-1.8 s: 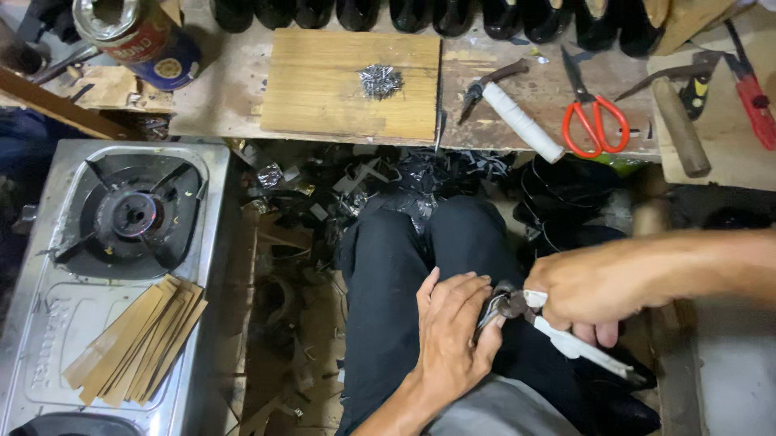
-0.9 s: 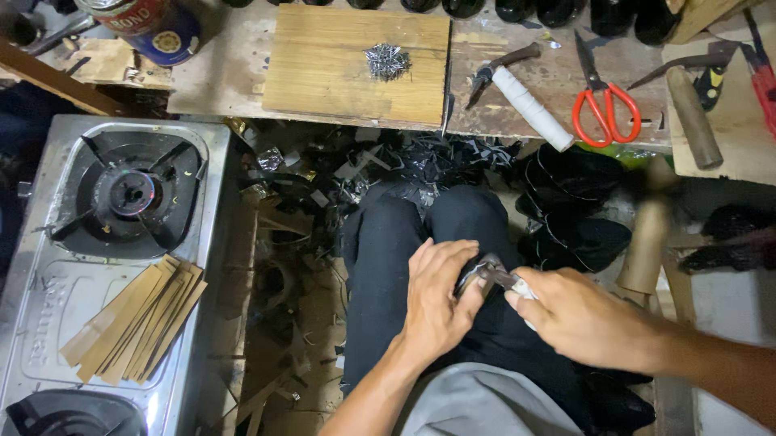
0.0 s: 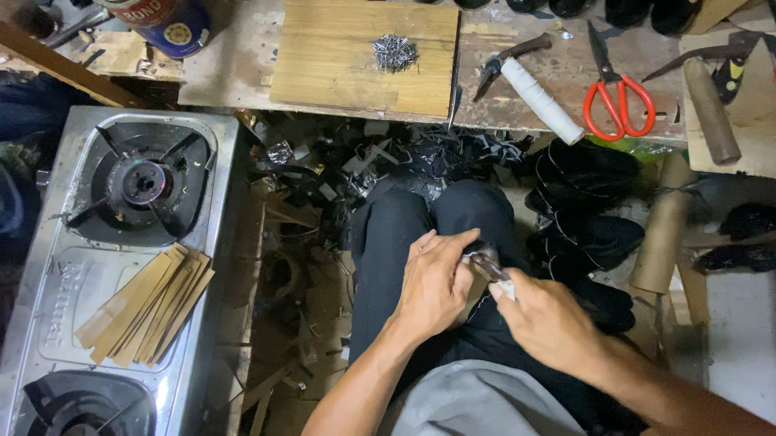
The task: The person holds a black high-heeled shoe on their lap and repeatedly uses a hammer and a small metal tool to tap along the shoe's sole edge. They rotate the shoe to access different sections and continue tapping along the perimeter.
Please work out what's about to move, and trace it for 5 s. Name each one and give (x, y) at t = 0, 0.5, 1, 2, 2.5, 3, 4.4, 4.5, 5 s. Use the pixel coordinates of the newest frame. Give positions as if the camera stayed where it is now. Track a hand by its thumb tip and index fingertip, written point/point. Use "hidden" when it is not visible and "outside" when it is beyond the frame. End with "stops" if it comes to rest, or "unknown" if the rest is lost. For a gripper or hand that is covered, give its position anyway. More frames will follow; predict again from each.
black shoe on a wooden last: (470, 294) (458, 295) (453, 300) (447, 290) (438, 279) (466, 241) (456, 324) (457, 332) (466, 352)
metal lasting pliers with white-wrapped handles: (502, 283) (500, 292) (497, 308) (477, 297) (512, 373) stops
left hand: (462, 265)/(474, 234) (453, 254)/(470, 238) (445, 262)/(454, 240) (436, 273)/(447, 227) (414, 250)/(408, 211) (383, 226)/(400, 193) (420, 312)/(419, 296) (416, 316)/(413, 309) (420, 329)/(462, 299)
right hand: (494, 290)/(502, 288) (489, 297)/(507, 309) (486, 301)/(492, 310) (471, 297)/(485, 302) (519, 304)/(517, 286) (499, 288)/(513, 252) (497, 310)/(493, 303) (502, 315)/(498, 310) (513, 329)/(505, 328)

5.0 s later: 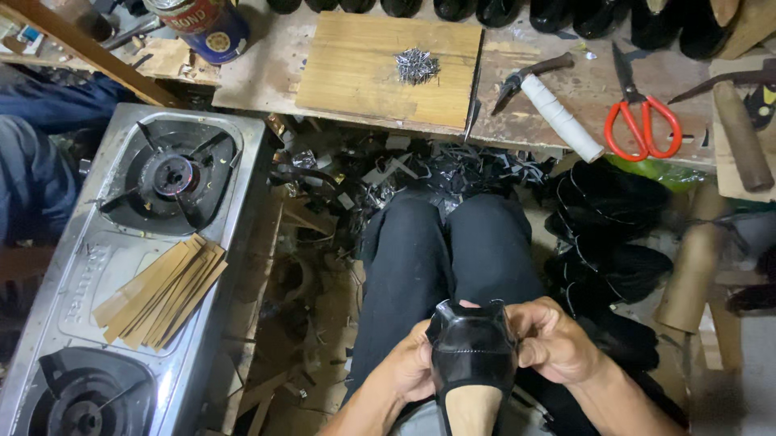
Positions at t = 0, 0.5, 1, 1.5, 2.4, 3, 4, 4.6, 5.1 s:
black shoe on a wooden last: (472, 375) (478, 352) (465, 246) (481, 242) (451, 258) (456, 267) (458, 259) (435, 267) (454, 238)
metal lasting pliers with white-wrapped handles: (526, 409) (508, 392) (498, 383) (549, 340) (528, 268) (532, 268) (522, 271) (547, 285) (474, 314)
left hand: (424, 346)/(471, 319) (437, 333)/(475, 321) (485, 282)/(467, 243) (491, 274)/(481, 241) (485, 282)/(478, 260) (488, 286)/(482, 263) (486, 285)/(478, 256) (513, 275)/(507, 244) (413, 267)/(403, 234)
right hand: (525, 355)/(516, 353) (518, 317)/(512, 306) (499, 401)/(520, 386) (530, 363)/(537, 320) (529, 266)/(523, 273) (521, 284)/(528, 280) (504, 283)/(505, 293) (535, 287)/(523, 296) (465, 316)/(454, 314)

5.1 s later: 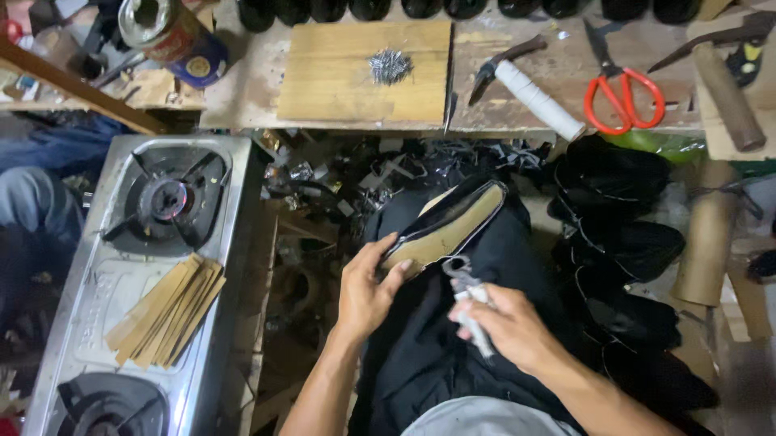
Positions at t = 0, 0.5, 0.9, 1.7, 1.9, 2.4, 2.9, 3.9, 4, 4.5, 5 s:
black shoe on a wooden last: (444, 228) (450, 232) (443, 228) (445, 220) (442, 219) (442, 220) (459, 227) (415, 211) (402, 200) (178, 179) (332, 261)
metal lasting pliers with white-wrapped handles: (469, 300) (450, 304) (441, 290) (426, 272) (429, 278) (431, 272) (554, 210) (494, 283) (485, 273) (245, 195) (429, 238)
left hand: (406, 260)/(393, 228) (411, 289)/(405, 265) (405, 278)/(398, 253) (403, 249)/(402, 232) (405, 252)/(402, 231) (398, 259)/(394, 224) (394, 267)/(398, 232) (341, 196)/(353, 192) (322, 196)/(343, 183) (339, 244)/(365, 231) (267, 264)/(277, 219)
right hand: (466, 304)/(456, 304) (455, 310)/(450, 302) (439, 296)/(437, 270) (430, 287)/(440, 284) (430, 286)/(437, 284) (430, 276)/(440, 277) (549, 187)/(539, 199) (463, 261)/(476, 238) (455, 251)/(468, 226) (251, 190)/(229, 165) (411, 240)/(402, 242)

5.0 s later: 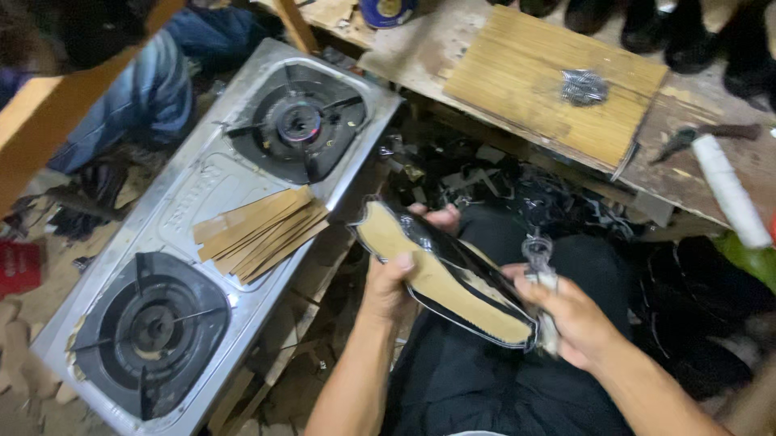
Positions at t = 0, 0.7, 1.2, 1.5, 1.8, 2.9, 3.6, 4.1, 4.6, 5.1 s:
black shoe on a wooden last: (446, 274) (594, 381) (575, 377) (592, 389) (586, 390) (595, 393) (609, 397) (597, 400) (613, 410) (595, 409)
metal lasting pliers with white-wrapped handles: (543, 291) (652, 378) (618, 372) (649, 398) (643, 372) (649, 391) (667, 399) (625, 395) (663, 423) (638, 420)
left hand: (411, 260)/(419, 212) (614, 376)/(604, 307) (585, 333)/(594, 297) (605, 355)/(602, 311) (600, 368)/(601, 314) (615, 350)/(614, 316) (623, 358)/(621, 327) (610, 353)/(622, 329) (616, 395)/(623, 350) (615, 365)/(618, 347)
right hand: (526, 285)/(507, 279) (663, 399)/(628, 341) (618, 398)/(616, 340) (637, 401)/(618, 377) (675, 414)/(645, 348) (631, 396)/(632, 368) (650, 411)/(653, 364) (615, 416)/(633, 368) outside (628, 432)/(623, 407)

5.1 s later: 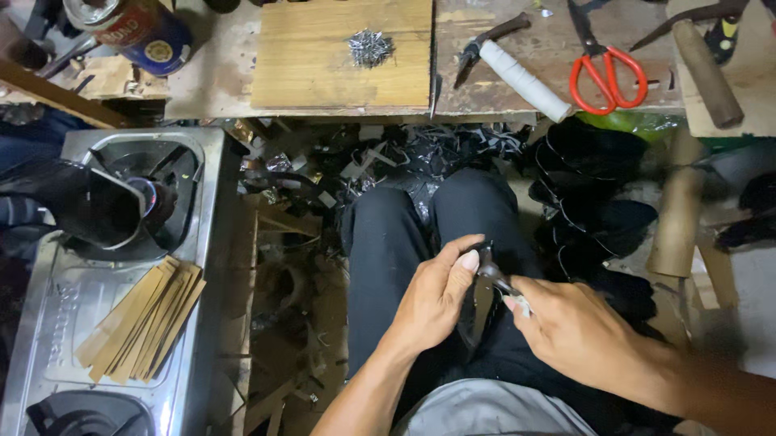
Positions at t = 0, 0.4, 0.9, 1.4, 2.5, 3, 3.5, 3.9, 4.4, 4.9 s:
black shoe on a wooden last: (478, 303) (465, 303) (459, 294) (450, 286) (456, 288) (455, 289) (454, 287) (458, 294) (455, 295) (472, 302)
metal lasting pliers with white-wrapped handles: (510, 293) (501, 303) (517, 365) (517, 365) (517, 365) (517, 365) (517, 365) (517, 365) (511, 361) (546, 304)
hammer with white-wrapped handle: (518, 74) (518, 74) (518, 74) (505, 60) (521, 270) (494, 257) (517, 156) (527, 66) (544, 83) (544, 83)
left hand: (473, 259)/(480, 241) (448, 256)/(455, 238) (439, 237)/(443, 216) (413, 207)/(450, 208) (399, 207)/(458, 206) (393, 207)/(452, 203) (409, 205)/(450, 200) (457, 224)/(446, 216) (451, 252)/(452, 218) (476, 280)/(469, 247)
right hand: (513, 306)/(505, 288) (503, 320)/(492, 293) (500, 206)/(511, 177) (506, 84)/(524, 33) (487, 283)/(497, 261) (501, 288)/(503, 272) (511, 179)/(534, 146) (525, 115)/(529, 80) (514, 374)/(501, 352) (541, 323)/(527, 323)

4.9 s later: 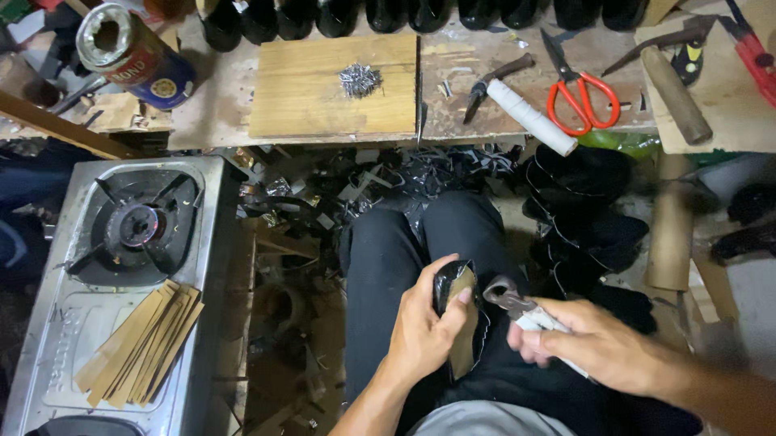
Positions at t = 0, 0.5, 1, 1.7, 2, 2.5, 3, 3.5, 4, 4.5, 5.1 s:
black shoe on a wooden last: (461, 317) (480, 306) (454, 299) (402, 271) (412, 278) (422, 283) (416, 279) (419, 287) (417, 289) (409, 290) (417, 295)
metal lasting pliers with white-wrapped handles: (533, 319) (546, 315) (502, 297) (432, 276) (459, 311) (457, 278) (455, 290) (460, 280) (463, 308) (442, 290) (459, 307)
left hand: (464, 296)/(456, 264) (491, 311)/(477, 271) (466, 297)/(452, 257) (385, 263)/(398, 235) (389, 271)/(404, 244) (423, 285)/(412, 246) (402, 274)/(410, 247) (419, 288)/(411, 241) (402, 281)/(404, 252) (401, 293)/(406, 249) (415, 304)/(406, 257)
right hand: (529, 338)/(517, 337) (556, 320)/(546, 317) (500, 310)/(490, 285) (452, 292)/(435, 252) (470, 319)/(446, 317) (507, 297)/(454, 255) (461, 305)/(443, 264) (501, 298)/(448, 258) (463, 318)/(450, 306) (463, 307)/(429, 258) (482, 328)/(449, 280)

